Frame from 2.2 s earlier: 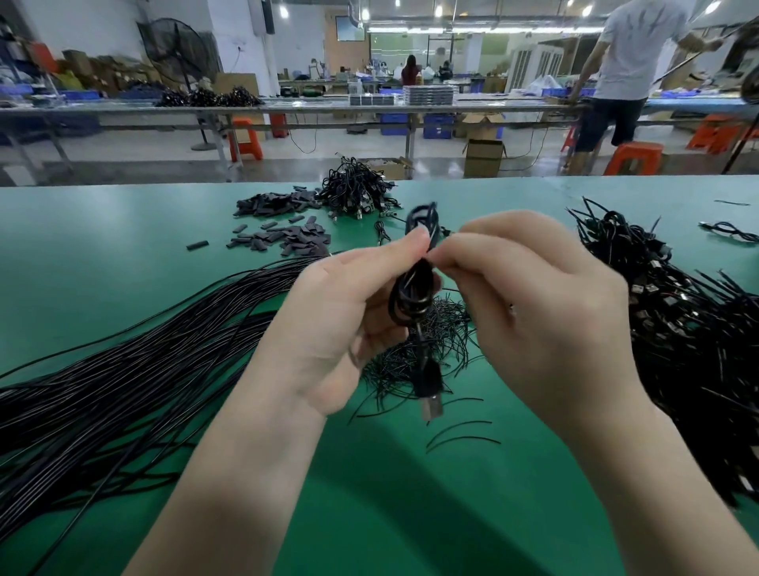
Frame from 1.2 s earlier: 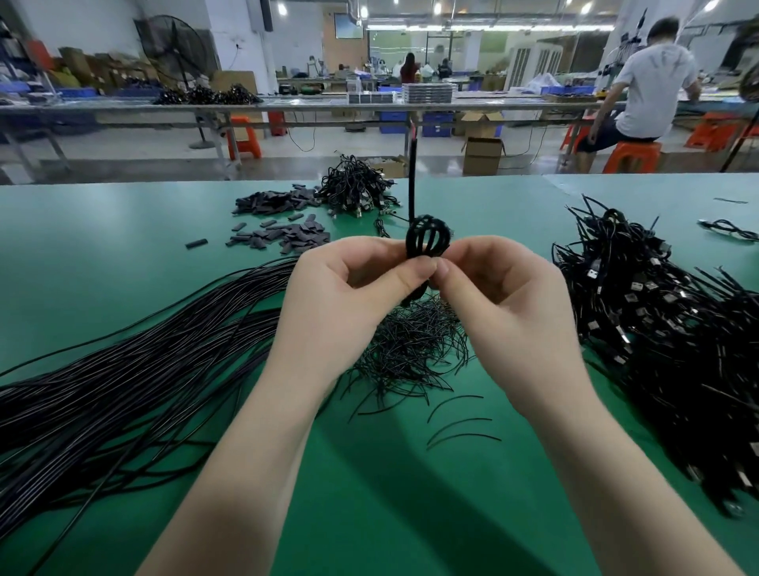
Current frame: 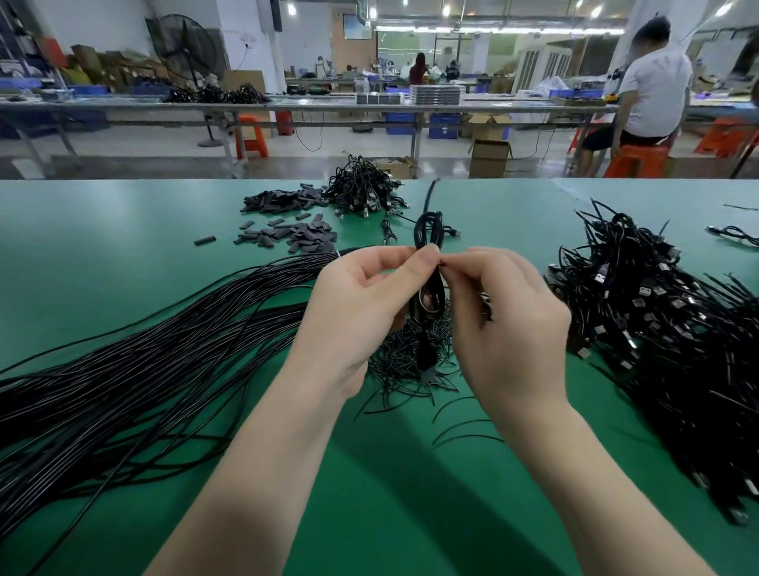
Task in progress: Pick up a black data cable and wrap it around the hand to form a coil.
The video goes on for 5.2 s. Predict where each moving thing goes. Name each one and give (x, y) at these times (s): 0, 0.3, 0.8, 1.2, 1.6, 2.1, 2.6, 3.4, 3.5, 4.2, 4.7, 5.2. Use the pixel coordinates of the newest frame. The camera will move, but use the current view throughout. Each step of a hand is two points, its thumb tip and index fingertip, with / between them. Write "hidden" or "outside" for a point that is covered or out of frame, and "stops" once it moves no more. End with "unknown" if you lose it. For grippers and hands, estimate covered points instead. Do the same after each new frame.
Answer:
black USB data cable: (428, 273) (442, 271) (435, 272) (459, 293) (492, 340) outside hidden hidden hidden hidden hidden hidden
black USB data cable: hidden hidden hidden hidden hidden hidden (228, 350) (53, 530) (40, 537) (355, 416) (439, 397) (444, 376)
thin black twist tie: (440, 260) (456, 256) (439, 266) (462, 288) hidden hidden hidden hidden hidden hidden hidden hidden
left hand: (442, 246)/(438, 257) (464, 242)/(467, 266) (439, 263)/(449, 261) (456, 286)/(479, 290) (454, 327)/(453, 343) (281, 323)/(275, 307) (234, 345)/(228, 342) (95, 374)/(100, 354) (84, 387)/(104, 378) (150, 321)/(161, 326) (427, 199)/(454, 205) (399, 214)/(448, 236)
right hand: (458, 261)/(447, 261) (475, 261)/(463, 254) (446, 266)/(460, 241) (450, 291)/(464, 259) (496, 332)/(483, 334) outside (468, 381)/(479, 341) (126, 385)/(100, 285) (103, 325)/(140, 304) unknown

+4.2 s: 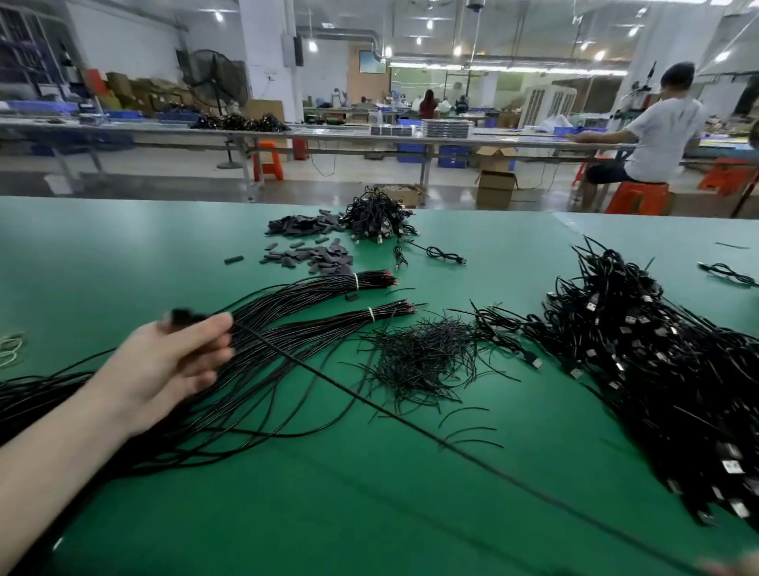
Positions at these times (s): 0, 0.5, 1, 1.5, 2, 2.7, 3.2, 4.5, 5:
black USB data cable: (379, 410) (449, 395) (453, 378) (405, 336) (419, 310) (394, 286) (418, 291) (471, 436) (450, 483)
left hand: (229, 324)/(228, 330) (444, 239)/(464, 244) (420, 249)/(458, 267) (432, 254)/(445, 296) (404, 234)/(462, 242) (400, 220)/(446, 251) (413, 237)/(461, 247) (469, 435)/(498, 375) (401, 535)/(392, 508)

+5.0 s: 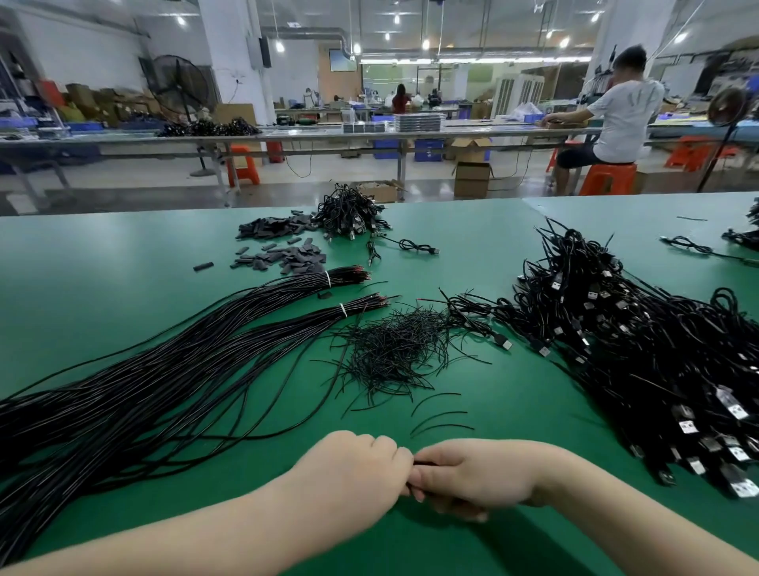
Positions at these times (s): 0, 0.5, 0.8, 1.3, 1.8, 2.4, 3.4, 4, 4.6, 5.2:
black USB data cable: (417, 468) (364, 334) (366, 248) (402, 263) (436, 298) (490, 372) (423, 260) (413, 276) (415, 262) (405, 278)
thin black twist tie: hidden hidden (416, 384) (437, 332) (439, 313) (474, 381) (419, 272) (443, 283) (420, 283) (416, 268)
left hand: (374, 524)/(362, 499) (358, 338)/(351, 367) (362, 232)/(384, 259) (403, 262)/(397, 299) (443, 299)/(413, 322) (485, 369)/(445, 385) (414, 253)/(410, 295) (442, 269)/(443, 268) (418, 261)/(413, 285) (418, 256)/(427, 273)
right hand: (402, 470)/(421, 495) (437, 358)/(438, 369) (409, 380)/(420, 377) (432, 323)/(430, 327) (440, 291)/(440, 291) (474, 333)/(477, 345) (427, 280)/(420, 280) (417, 282)/(427, 289) (417, 286)/(421, 283) (420, 271)/(419, 261)

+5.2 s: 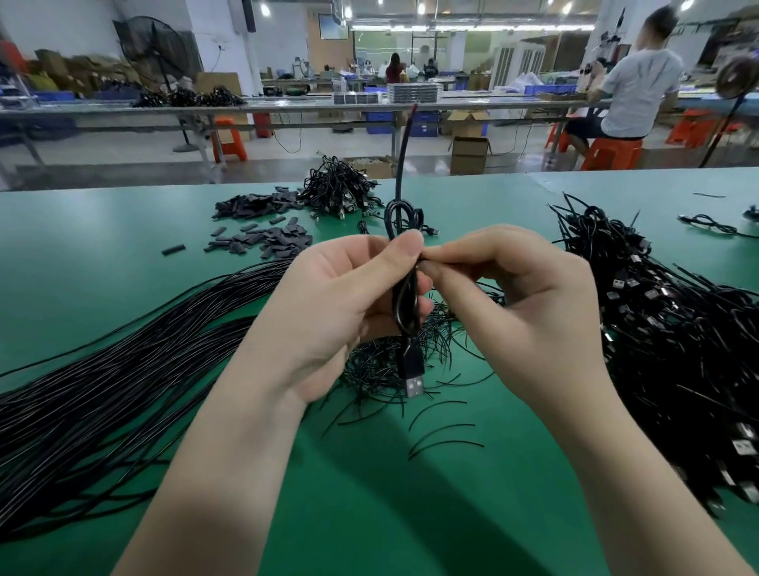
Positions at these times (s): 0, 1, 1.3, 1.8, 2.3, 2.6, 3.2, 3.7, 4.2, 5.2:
black USB data cable: (406, 273) (415, 262) (400, 280) (401, 255) (415, 238) (405, 265) (411, 263) (408, 271) (416, 272) (424, 276)
thin black twist tie: (420, 259) (444, 258) (417, 268) (426, 258) (427, 255) (421, 260) (435, 265) (431, 252) (443, 258) hidden
left hand: (425, 243)/(437, 267) (439, 237)/(437, 238) (435, 249)/(424, 284) (422, 237)/(425, 245) (425, 234)/(433, 217) (424, 229)/(418, 268) (435, 256)/(426, 237) (438, 225)/(430, 248) (459, 257)/(438, 254) (423, 248)/(439, 266)
right hand: (426, 263)/(425, 250) (440, 273)/(430, 270) (447, 253)/(432, 254) (434, 262)/(416, 267) (432, 257)/(421, 256) (430, 259)/(422, 262) (435, 258)/(415, 266) (427, 261)/(427, 261) (458, 250)/(447, 246) (426, 270)/(428, 253)

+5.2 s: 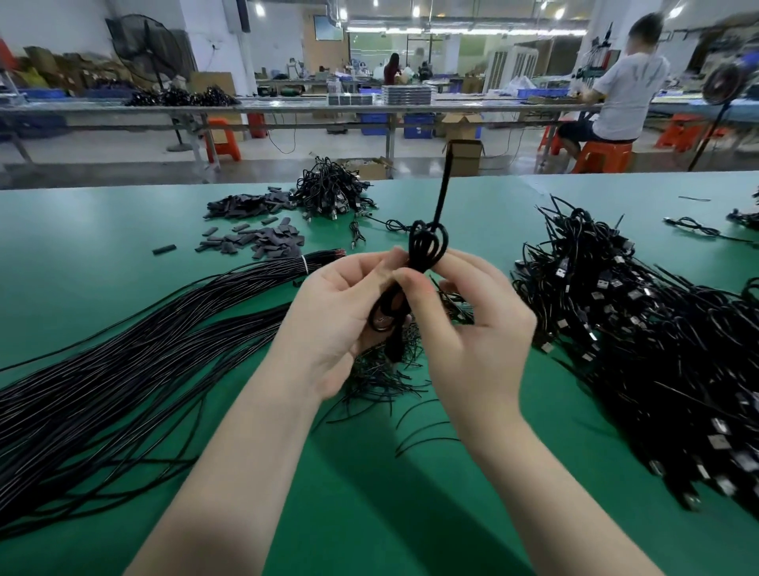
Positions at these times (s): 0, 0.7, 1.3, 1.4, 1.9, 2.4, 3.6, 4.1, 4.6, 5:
black USB data cable: (408, 276) (627, 231) hidden hidden hidden hidden hidden hidden hidden hidden
black USB data cable: hidden hidden hidden hidden hidden hidden (289, 255) (335, 283) (439, 374) (435, 366)
left hand: (407, 248)/(422, 266) (358, 394)/(369, 369) (344, 390)/(357, 359) (341, 387)/(350, 353) (308, 367)/(300, 333) (303, 378)/(294, 370) (211, 345)/(222, 345) (235, 333)/(237, 336) (317, 221)/(308, 212) (308, 199)/(385, 233)
right hand: (410, 269)/(413, 253) (615, 226)/(598, 210) (567, 326)/(575, 289) (475, 353)/(475, 318) (432, 348)/(425, 348) (456, 342)/(441, 343) unknown

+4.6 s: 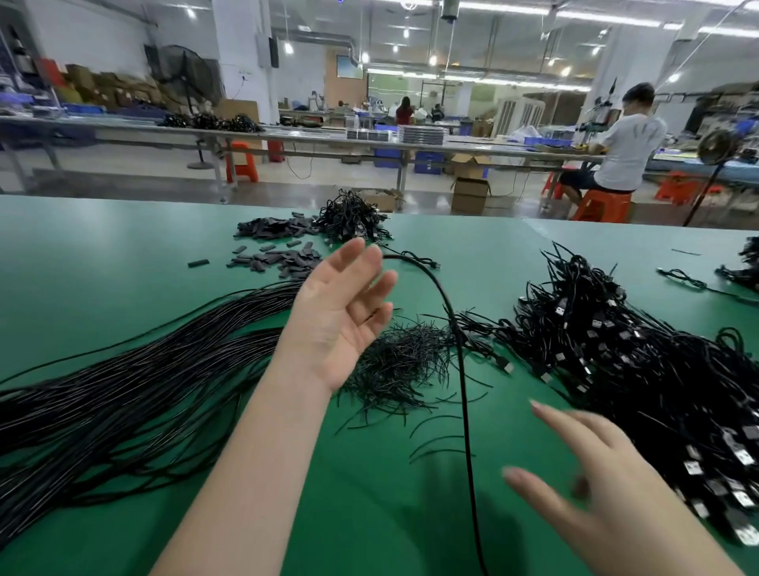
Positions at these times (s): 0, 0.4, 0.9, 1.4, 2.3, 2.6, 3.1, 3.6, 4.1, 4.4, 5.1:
black USB data cable: (463, 380) (459, 375) (395, 384) (486, 335) (474, 324) (467, 301) (396, 298) (396, 288) (405, 308) (368, 301) (425, 401)
left hand: (379, 257)/(366, 248) (360, 237)/(415, 266) (388, 260)/(408, 282) (417, 275)/(446, 306) (459, 324)/(454, 376) (455, 272)/(457, 344) (380, 226)/(450, 250) (394, 247)/(442, 269) (405, 281)/(433, 313) (362, 246)/(392, 273) (422, 350)/(433, 384)
right hand: (443, 471)/(449, 361) (455, 250)/(433, 280) (378, 374)/(373, 414) (453, 292)/(421, 300) (458, 284)/(427, 298) (469, 270)/(438, 298) (410, 328)/(393, 362) (439, 291)/(412, 302) (436, 291)/(417, 309) (402, 329)/(388, 360) (399, 400)/(405, 404)

